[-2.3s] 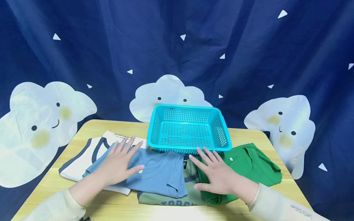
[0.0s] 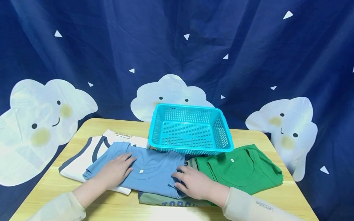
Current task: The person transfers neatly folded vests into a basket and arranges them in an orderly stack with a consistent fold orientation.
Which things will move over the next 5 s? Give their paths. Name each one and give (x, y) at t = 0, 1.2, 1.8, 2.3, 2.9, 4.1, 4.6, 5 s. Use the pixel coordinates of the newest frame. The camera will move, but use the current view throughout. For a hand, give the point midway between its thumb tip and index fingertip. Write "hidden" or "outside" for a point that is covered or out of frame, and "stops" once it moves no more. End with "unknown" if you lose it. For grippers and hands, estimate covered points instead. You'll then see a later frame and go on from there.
left hand: (133, 164) (123, 163) (119, 156) (115, 155) (115, 159) (121, 152) (120, 145) (117, 145)
right hand: (172, 182) (179, 176) (174, 174) (171, 170) (170, 176) (166, 172) (163, 167) (165, 165)

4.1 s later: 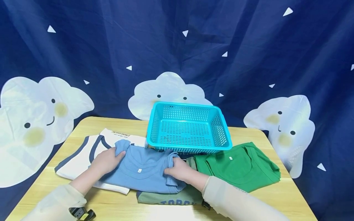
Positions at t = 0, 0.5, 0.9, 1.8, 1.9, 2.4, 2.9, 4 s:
folded light blue shirt: (139, 170) (140, 169) (139, 168) (138, 161) (138, 160) (137, 157) (136, 152) (146, 139)
left hand: (118, 152) (118, 144) (115, 144) (107, 135) (106, 134) (104, 129) (101, 124) (108, 116)
right hand: (165, 171) (162, 166) (164, 164) (169, 159) (169, 158) (169, 157) (169, 153) (179, 138)

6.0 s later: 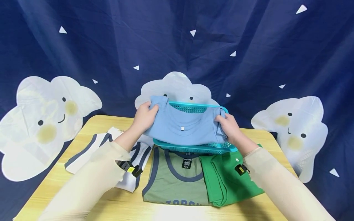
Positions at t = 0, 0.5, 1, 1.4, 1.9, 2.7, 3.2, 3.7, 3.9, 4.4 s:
folded light blue shirt: (184, 128) (190, 127) (192, 128) (192, 130) (192, 132) stops
left hand: (153, 108) (163, 108) (167, 111) (169, 109) (170, 113) (171, 116) (171, 118) (170, 120) stops
right hand: (218, 121) (221, 119) (223, 120) (220, 121) (217, 122) (214, 124) (213, 124) (212, 128) stops

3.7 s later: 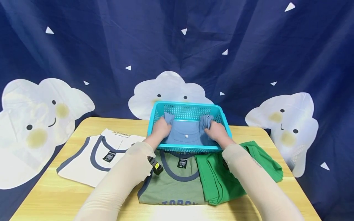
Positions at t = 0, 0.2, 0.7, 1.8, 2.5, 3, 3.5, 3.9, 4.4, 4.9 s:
left hand: (165, 120) (164, 120) (164, 122) (163, 120) (164, 127) (164, 129) (164, 129) (163, 131) (163, 135) (171, 139)
right hand: (207, 126) (207, 127) (208, 128) (210, 126) (210, 128) (210, 128) (211, 131) (212, 133) (214, 137) (220, 140)

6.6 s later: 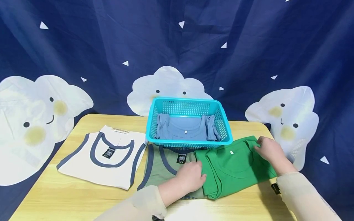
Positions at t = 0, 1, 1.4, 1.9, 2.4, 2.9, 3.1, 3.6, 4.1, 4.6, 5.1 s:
folded bright green shirt: (236, 167) (235, 166) (235, 166) (234, 166) (234, 165) (234, 165) (234, 164) (235, 165) (235, 164) (236, 163) (239, 159)
left hand: (202, 173) (205, 167) (209, 166) (216, 170) (217, 170) (219, 172) (219, 174) (218, 169) (215, 168) (217, 162) (220, 164)
right hand: (257, 146) (259, 150) (258, 151) (255, 150) (252, 152) (250, 152) (249, 153) (249, 153) (253, 149) (255, 148) (259, 143)

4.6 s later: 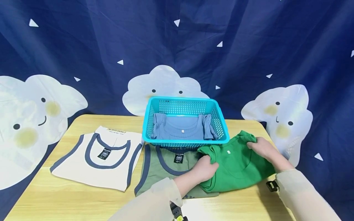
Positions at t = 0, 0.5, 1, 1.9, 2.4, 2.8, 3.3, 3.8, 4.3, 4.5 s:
folded bright green shirt: (235, 163) (237, 160) (241, 158) (247, 149) (245, 143) (237, 137) (226, 129) (213, 124) (201, 120) (198, 119)
left hand: (214, 161) (217, 163) (218, 162) (217, 158) (213, 151) (207, 140) (194, 128) (180, 120) (167, 116) (165, 116)
right hand: (251, 146) (255, 142) (263, 139) (276, 133) (276, 128) (266, 124) (252, 118) (239, 113) (227, 108) (224, 107)

